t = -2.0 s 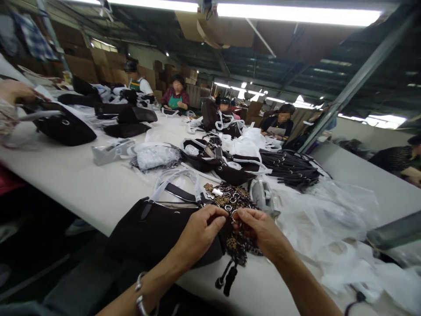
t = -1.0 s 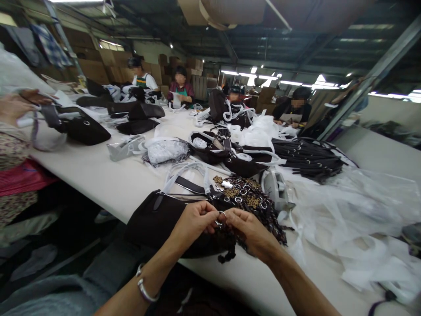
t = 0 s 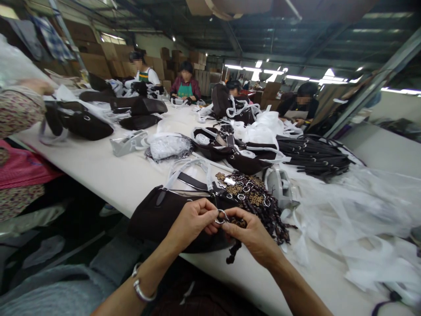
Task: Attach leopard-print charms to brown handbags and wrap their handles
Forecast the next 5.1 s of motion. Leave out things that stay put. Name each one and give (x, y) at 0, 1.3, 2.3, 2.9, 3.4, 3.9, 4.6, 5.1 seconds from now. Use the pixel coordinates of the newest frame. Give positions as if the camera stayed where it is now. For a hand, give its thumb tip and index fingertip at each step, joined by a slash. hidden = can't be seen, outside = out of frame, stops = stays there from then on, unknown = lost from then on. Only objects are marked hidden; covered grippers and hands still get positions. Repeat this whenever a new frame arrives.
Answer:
leopard-print charm with ring and cords: (234, 228) (220, 204) (219, 200) (220, 197) (218, 198) (215, 200) (223, 204) (219, 208)
dark brown handbag with wrapped handles: (169, 219) (188, 223) (183, 223) (183, 224) (184, 225) (184, 226) (183, 230) (176, 227)
left hand: (220, 212)/(217, 216) (214, 192)/(210, 196) (215, 190)/(214, 191) (214, 190)/(214, 190) (214, 191)/(214, 191) (214, 193)/(213, 192) (210, 202)/(208, 204) (212, 199)/(214, 211)
right hand: (223, 225)/(221, 218) (217, 193)/(218, 196) (221, 195)/(219, 196) (221, 192)/(219, 194) (221, 193)/(219, 195) (215, 196)/(214, 199) (220, 204)/(223, 200) (217, 214)/(211, 211)

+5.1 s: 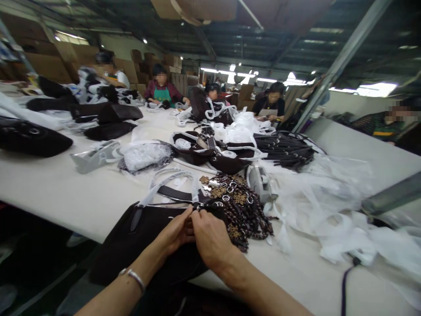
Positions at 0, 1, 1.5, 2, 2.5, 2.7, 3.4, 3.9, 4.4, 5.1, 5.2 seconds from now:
leopard-print charm with ring and cords: (203, 214) (194, 226) (201, 226) (193, 229) stops
dark brown handbag with wrapped handles: (158, 244) (157, 232) (151, 238) (158, 244) (158, 244) (158, 244) (158, 244) (166, 250) (169, 255) stops
left hand: (193, 206)/(197, 218) (201, 223)/(198, 222) (204, 226)/(199, 211) (295, 253)/(298, 253) (293, 249)/(290, 222) (228, 224)/(236, 229) (208, 216)/(213, 229) (191, 207)/(193, 207) (195, 201)/(191, 203) stops
right hand: (199, 222)/(193, 219) (283, 233)/(288, 242) (295, 250)/(294, 252) (304, 246)/(309, 254) unknown

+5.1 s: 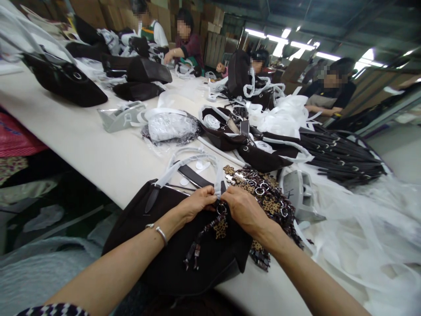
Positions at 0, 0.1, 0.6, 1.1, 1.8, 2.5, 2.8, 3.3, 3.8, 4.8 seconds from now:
leopard-print charm with ring and cords: (216, 227) (216, 228) (214, 229) (213, 229) (215, 233) (213, 206) (210, 207) (209, 209) (207, 211) (207, 219)
dark brown handbag with wrapped handles: (182, 241) (182, 242) (179, 243) (180, 242) (180, 243) (179, 238) (177, 241) (176, 246) stops
left hand: (222, 199)/(217, 198) (222, 199)/(216, 198) (213, 205)/(211, 207) (214, 212)/(210, 215) (223, 213)/(217, 215) (204, 209)/(216, 204) (205, 215)/(215, 212) (206, 217)/(208, 213) (208, 220)/(210, 217) (209, 211)/(210, 208)
right hand: (227, 198)/(224, 205) (226, 198)/(221, 204) (223, 202)/(219, 207) (223, 204)/(219, 208) (226, 207)/(225, 209) (227, 206)/(223, 205) (224, 212)/(221, 213) (224, 214)/(225, 217) (218, 215)/(219, 218) (219, 217)/(216, 220)

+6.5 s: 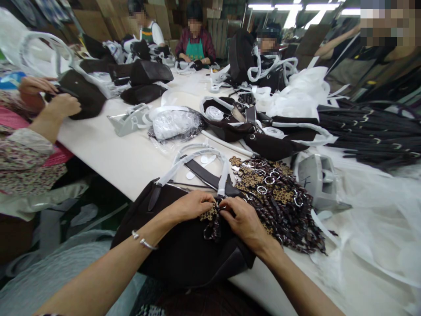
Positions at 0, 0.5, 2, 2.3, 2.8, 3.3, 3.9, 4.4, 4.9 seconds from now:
left hand: (214, 206)/(214, 211) (213, 207)/(213, 211) (210, 195)/(209, 200) (219, 187)/(217, 192) (219, 193)/(216, 197) (217, 189)/(211, 194) (218, 195)/(219, 198) (216, 196)/(215, 199) (205, 198)/(206, 200)
right hand: (224, 211)/(220, 209) (223, 212)/(219, 208) (230, 197)/(227, 194) (230, 184)/(228, 174) (224, 190)/(226, 183) (221, 189)/(222, 188) (220, 193)/(220, 192) (217, 195)/(216, 196) (231, 205)/(231, 212)

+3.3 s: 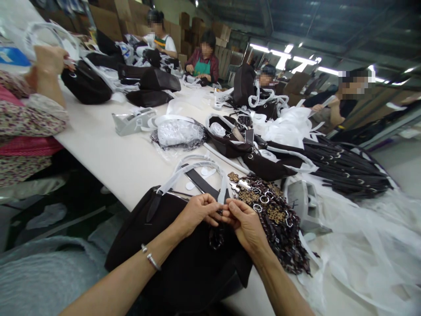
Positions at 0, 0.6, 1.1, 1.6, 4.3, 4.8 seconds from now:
dark brown handbag with wrapped handles: (184, 249) (184, 249) (182, 250) (186, 254) outside outside
white wrapping sheet: hidden hidden hidden hidden (341, 209) (333, 204)
left hand: (224, 204)/(216, 208) (225, 209)/(223, 212) (221, 210)/(218, 213) (209, 211)/(209, 213) unknown
right hand: (229, 204)/(227, 203) (226, 208)/(224, 207) (222, 210)/(220, 210) (234, 221)/(233, 228) (345, 200)/(339, 189) (356, 203)/(345, 196)

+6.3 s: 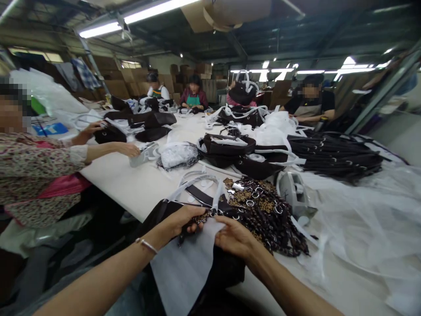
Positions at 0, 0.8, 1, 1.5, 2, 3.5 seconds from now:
leopard-print charm with ring and cords: (198, 220) (196, 229) (197, 226) (197, 229) (199, 238) (193, 246)
white wrapping sheet: (185, 264) (176, 271) (178, 264) (182, 259) (184, 259) (182, 268)
left hand: (210, 209)/(206, 220) (213, 221)/(204, 230) (212, 218)/(203, 229) (212, 223)/(201, 233) (205, 226)/(196, 240) (171, 254)/(165, 261)
right hand: (212, 219)/(208, 222) (201, 237)/(199, 238) (217, 225)/(209, 223) (206, 225)/(204, 229) (206, 228)/(202, 229) (204, 227)/(203, 226)

